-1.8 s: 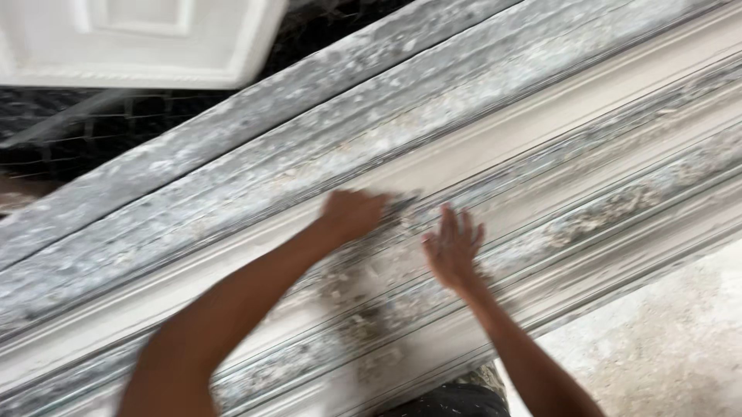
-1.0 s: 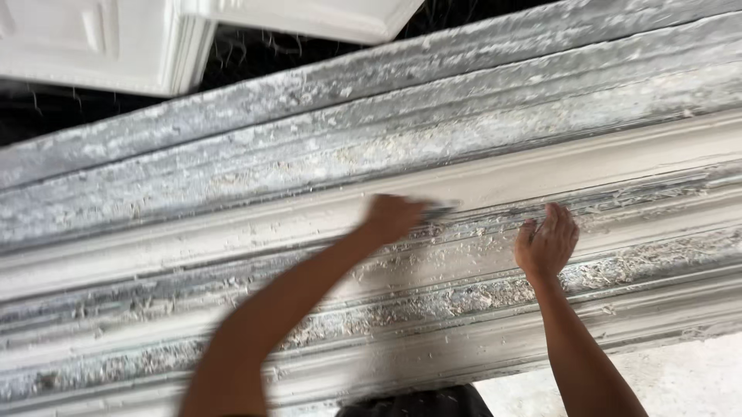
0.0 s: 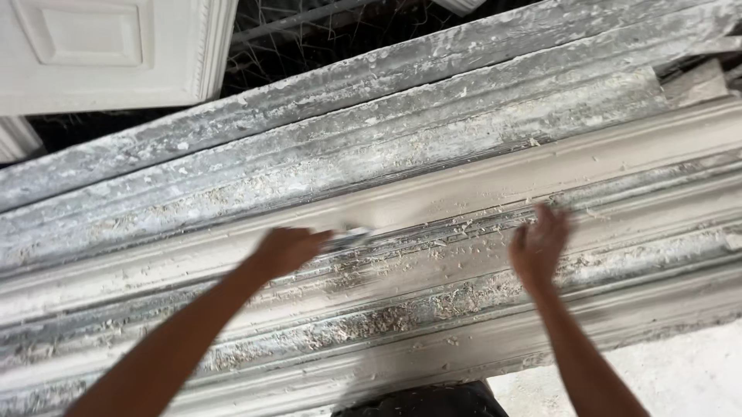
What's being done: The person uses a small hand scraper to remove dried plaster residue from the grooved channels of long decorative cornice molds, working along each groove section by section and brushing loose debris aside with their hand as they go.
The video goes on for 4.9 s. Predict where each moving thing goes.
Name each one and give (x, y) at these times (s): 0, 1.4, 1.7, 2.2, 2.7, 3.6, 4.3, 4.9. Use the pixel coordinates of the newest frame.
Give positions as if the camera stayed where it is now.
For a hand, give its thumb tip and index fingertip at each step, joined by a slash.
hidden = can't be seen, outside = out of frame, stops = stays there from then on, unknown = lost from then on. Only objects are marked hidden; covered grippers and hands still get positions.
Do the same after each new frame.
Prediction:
small metal hand scraper: (340, 240) (280, 269) (445, 226) (485, 220) (535, 218) (377, 244) (571, 199) (384, 340)
left hand: (319, 246)/(331, 236) (247, 280)/(275, 265) (421, 239)/(430, 227) (455, 233)/(459, 222) (505, 231)/(506, 227) (349, 260)/(370, 239) (557, 222)/(549, 200) (404, 364)/(379, 350)
right hand: (523, 220)/(539, 201) (543, 212)/(555, 194) (544, 212)/(561, 188) (551, 220)/(560, 200) (556, 223)/(562, 211) (558, 230)/(555, 208) (684, 236)/(694, 217) (469, 275)/(481, 277)

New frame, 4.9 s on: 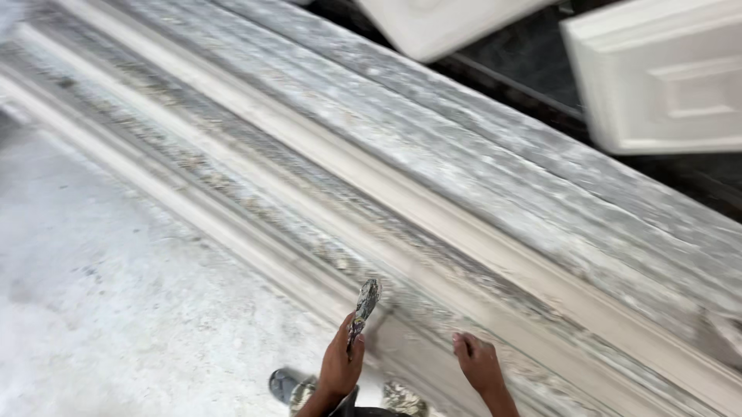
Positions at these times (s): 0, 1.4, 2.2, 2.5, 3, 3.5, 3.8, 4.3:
small metal hand scraper: (363, 310) (114, 98) (99, 73) (120, 71) (133, 76) (76, 58) (118, 65) (160, 100)
left hand: (361, 339)/(353, 313) (82, 102)/(69, 82) (100, 74)/(105, 78) (77, 85)/(91, 61) (48, 59)/(53, 50) (75, 57)/(86, 59) (100, 69)/(116, 63) (145, 93)/(163, 98)
right hand: (454, 333)/(459, 344) (116, 109)/(124, 96) (95, 75)/(104, 75) (105, 71)/(121, 87) (115, 70)/(139, 93) (69, 33)/(81, 52) (117, 89)/(132, 99) (193, 170)/(221, 175)

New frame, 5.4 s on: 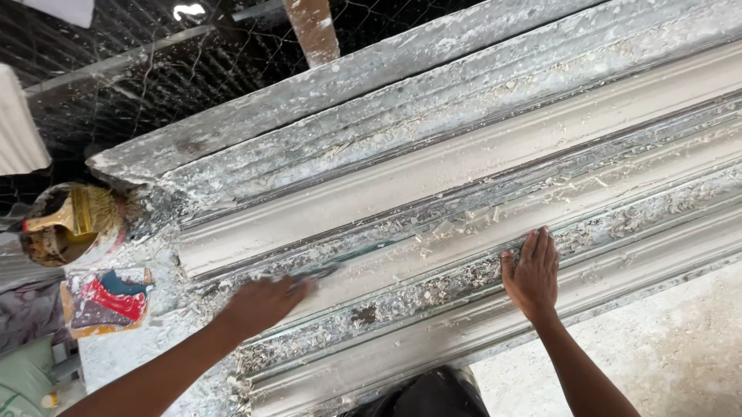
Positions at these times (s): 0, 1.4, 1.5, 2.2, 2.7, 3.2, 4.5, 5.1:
small metal hand scraper: (311, 276) (464, 207) (529, 178) (512, 190) (512, 199) (487, 202) (523, 197) (551, 170)
left hand: (289, 297)/(317, 282) (453, 216)/(445, 216) (520, 186)/(509, 196) (489, 203)/(504, 190) (489, 220)/(511, 208) (463, 221)/(482, 208) (498, 208)/(522, 194) (550, 178)/(546, 163)
right hand: (506, 251)/(536, 229) (492, 258)/(521, 235) (496, 259)/(519, 235) (637, 209)/(659, 183) (639, 209)/(662, 185) (643, 208)/(661, 185) (637, 209)/(660, 185) outside

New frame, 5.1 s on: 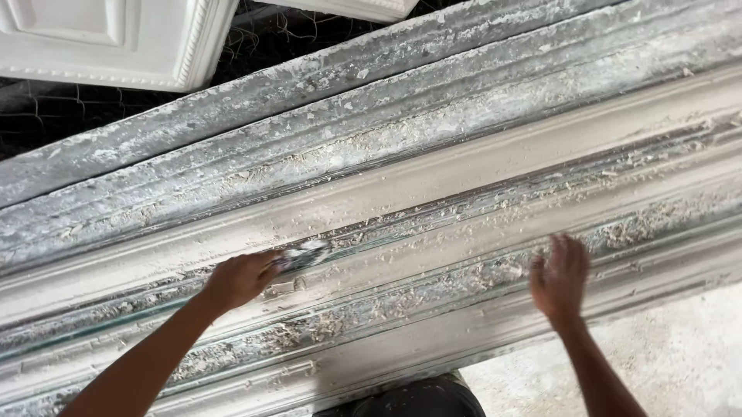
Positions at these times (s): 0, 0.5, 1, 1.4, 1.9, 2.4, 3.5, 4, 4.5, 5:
small metal hand scraper: (294, 258) (330, 263) (401, 240) (462, 225) (389, 246) (436, 218) (522, 203) (458, 226) (579, 184) (647, 163)
left hand: (286, 268)/(295, 249) (293, 277)/(325, 261) (367, 251)/(388, 241) (439, 239)/(449, 233) (360, 255)/(388, 242) (430, 230)/(437, 221) (496, 223)/(501, 213) (436, 239)/(449, 222) (556, 200)/(557, 195) (631, 177)/(627, 177)
right hand: (535, 252)/(550, 233) (540, 252)/(564, 228) (538, 252)/(565, 227) (539, 247)/(565, 226) (535, 248)/(563, 227) (540, 249)/(564, 227) (652, 214)/(685, 194) (654, 215)/(689, 195) (663, 212)/(691, 194) (664, 211)/(694, 193)

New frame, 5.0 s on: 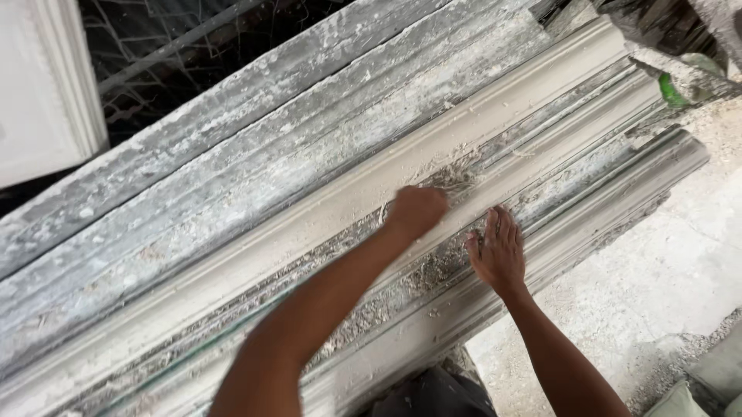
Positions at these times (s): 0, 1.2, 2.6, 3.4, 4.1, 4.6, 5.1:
small metal hand scraper: (448, 190) (393, 214) (529, 145) (526, 136) (554, 110) (476, 174) (503, 157)
left hand: (437, 207)/(436, 206) (387, 226)/(378, 234) (511, 162)/(516, 153) (514, 158)/(511, 136) (540, 126)/(539, 114) (473, 195)/(468, 180) (489, 174)/(502, 156)
right hand: (472, 232)/(496, 207) (551, 173)/(567, 146) (554, 179)/(569, 149) (556, 182)/(570, 149) (554, 180)/(560, 153) (604, 140)/(629, 114) (612, 136)/(632, 112)

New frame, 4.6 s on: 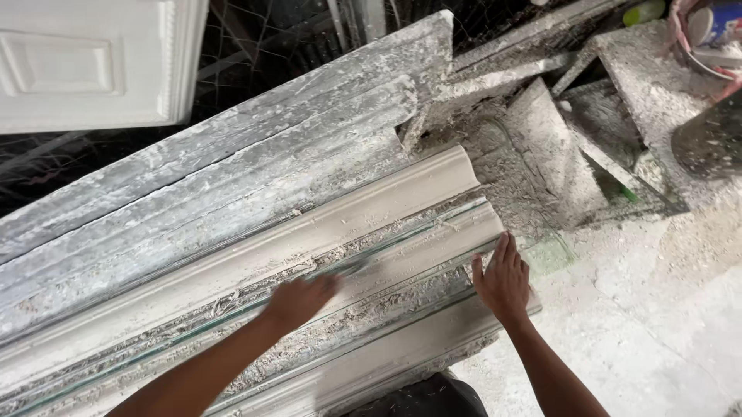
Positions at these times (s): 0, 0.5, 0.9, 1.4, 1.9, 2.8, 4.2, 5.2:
small metal hand scraper: (344, 272) (362, 263) (437, 226) (462, 223) (440, 216) (262, 370) outside outside
left hand: (332, 294)/(337, 276) (345, 279)/(360, 263) (415, 238)/(420, 232) (441, 232)/(445, 226) (436, 227)/(434, 214) (274, 392)/(250, 375) outside outside
right hand: (477, 258)/(508, 235) (481, 257)/(507, 235) (484, 255)/(508, 234) (485, 256)/(509, 236) (485, 255)/(508, 235) (418, 263)/(418, 242) outside outside

